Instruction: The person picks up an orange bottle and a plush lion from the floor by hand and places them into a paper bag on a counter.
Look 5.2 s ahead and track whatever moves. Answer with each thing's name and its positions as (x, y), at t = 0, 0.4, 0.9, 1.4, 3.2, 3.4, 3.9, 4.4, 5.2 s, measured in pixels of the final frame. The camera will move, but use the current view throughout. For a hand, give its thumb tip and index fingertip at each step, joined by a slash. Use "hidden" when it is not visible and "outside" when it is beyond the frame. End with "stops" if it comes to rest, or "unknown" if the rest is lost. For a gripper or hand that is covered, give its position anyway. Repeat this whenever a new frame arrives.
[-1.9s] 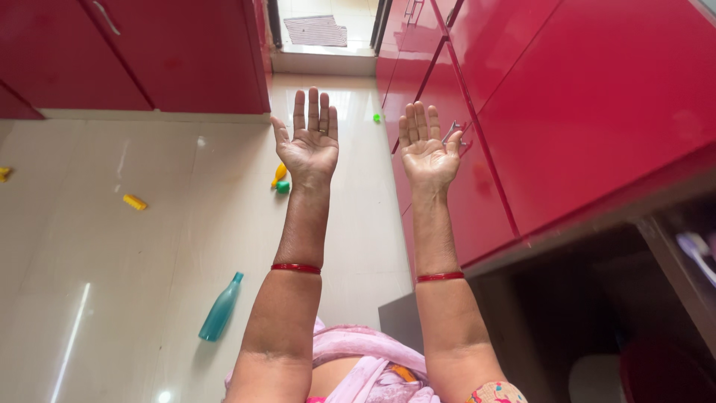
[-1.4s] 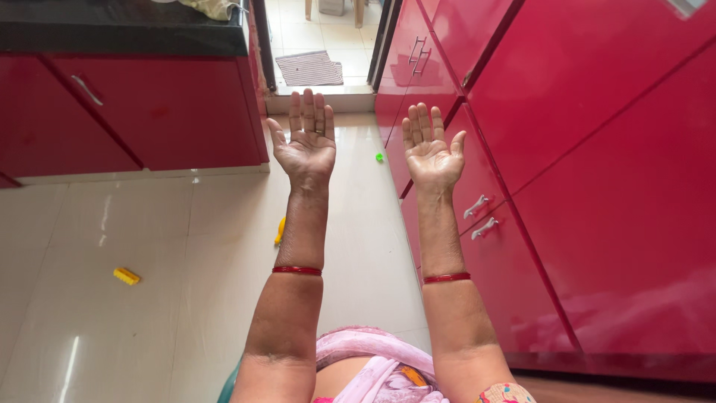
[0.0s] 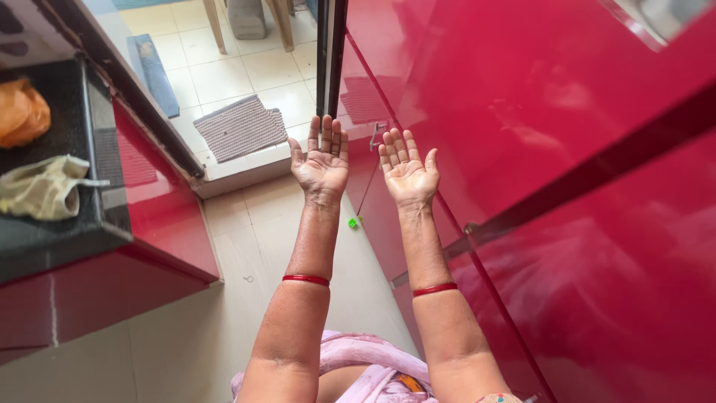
green toy building block: (352, 223) (352, 223) (352, 223) (352, 223) hidden (322, 181) (286, 147) (205, 140) outside
left hand: (288, 138)/(315, 120) (281, 136)/(303, 124) (297, 192)/(314, 187) (313, 225)/(328, 222) (326, 198)/(334, 199) (301, 183)/(310, 180) (258, 135)/(270, 126) (151, 154)/(169, 116) outside
right hand: (436, 148)/(406, 131) (386, 145)/(361, 135) (366, 195)/(346, 192) (362, 225)/(346, 227) unknown

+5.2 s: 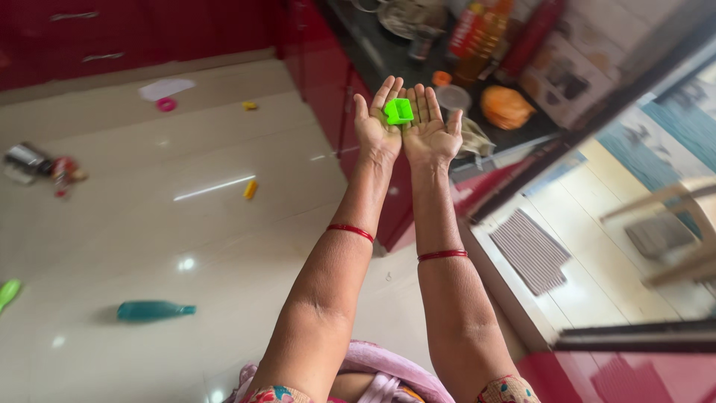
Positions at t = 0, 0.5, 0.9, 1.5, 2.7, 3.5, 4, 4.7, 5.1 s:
green toy building block: (398, 111) (215, 103) (35, 131) outside outside hidden hidden hidden hidden
left hand: (354, 96)/(392, 77) (149, 106)/(184, 69) outside outside outside unknown
right hand: (462, 110)/(427, 88) (276, 86)/(229, 72) (106, 94)/(41, 90) outside outside unknown

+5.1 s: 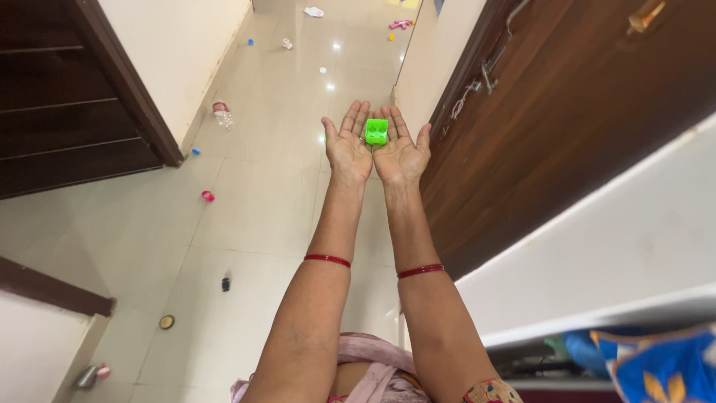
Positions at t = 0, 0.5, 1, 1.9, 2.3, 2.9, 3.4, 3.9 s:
green toy building block: (376, 131) (359, 71) (311, 10) outside outside outside outside outside
left hand: (320, 119)/(359, 102) (313, 62)/(343, 49) outside outside outside outside outside outside
right hand: (430, 124)/(392, 109) (403, 57)/(372, 49) (322, 9)/outside outside outside outside outside outside

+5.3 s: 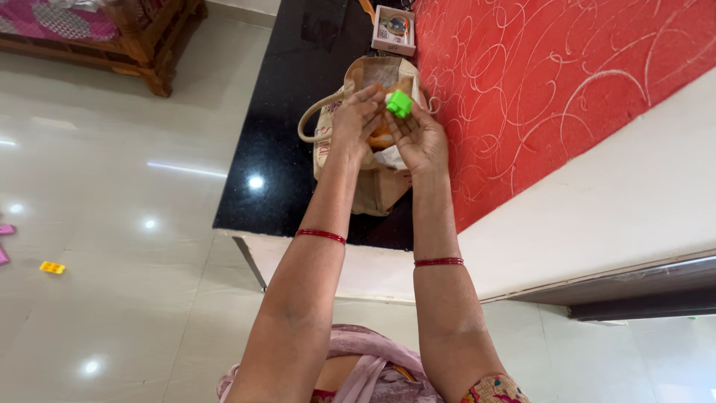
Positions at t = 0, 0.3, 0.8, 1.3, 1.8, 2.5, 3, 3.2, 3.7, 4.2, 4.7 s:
green toy building block: (398, 104) (390, 116) (376, 123) hidden hidden hidden hidden hidden hidden hidden hidden
left hand: (372, 105)/(375, 89) (368, 123)/(352, 125) (331, 126)/(332, 120) (304, 130)/(305, 125) (322, 117)/(321, 114) (248, 104)/(268, 74) (58, 132)/(65, 88) outside outside outside outside
right hand: (414, 104)/(408, 99) (402, 114)/(399, 110) (388, 120)/(386, 113) (371, 114)/(370, 99) (383, 101)/(374, 91) (344, 80)/(314, 70) (190, 71)/(140, 67) (94, 79)/(29, 78) outside outside outside

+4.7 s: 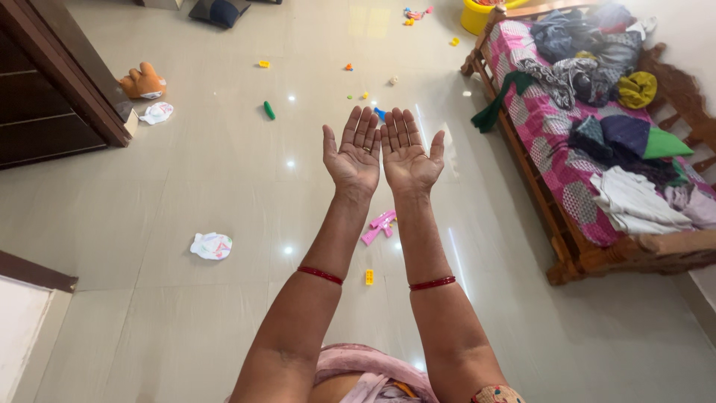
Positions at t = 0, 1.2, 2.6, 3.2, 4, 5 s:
left hand: (324, 125)/(359, 108) outside outside outside outside outside
right hand: (443, 130)/(405, 112) outside outside outside outside outside

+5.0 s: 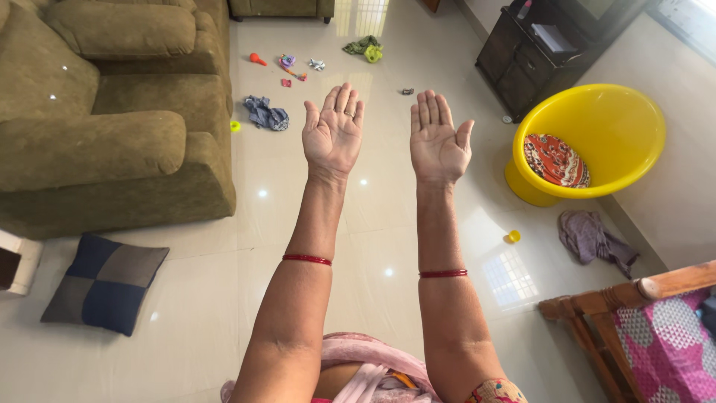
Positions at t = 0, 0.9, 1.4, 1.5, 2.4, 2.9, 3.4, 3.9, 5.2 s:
left hand: (306, 101)/(340, 85) (297, 14)/(323, 7) outside outside outside outside outside outside outside
right hand: (472, 121)/(437, 95) (435, 35)/(412, 19) (436, 9)/outside outside outside outside outside outside outside

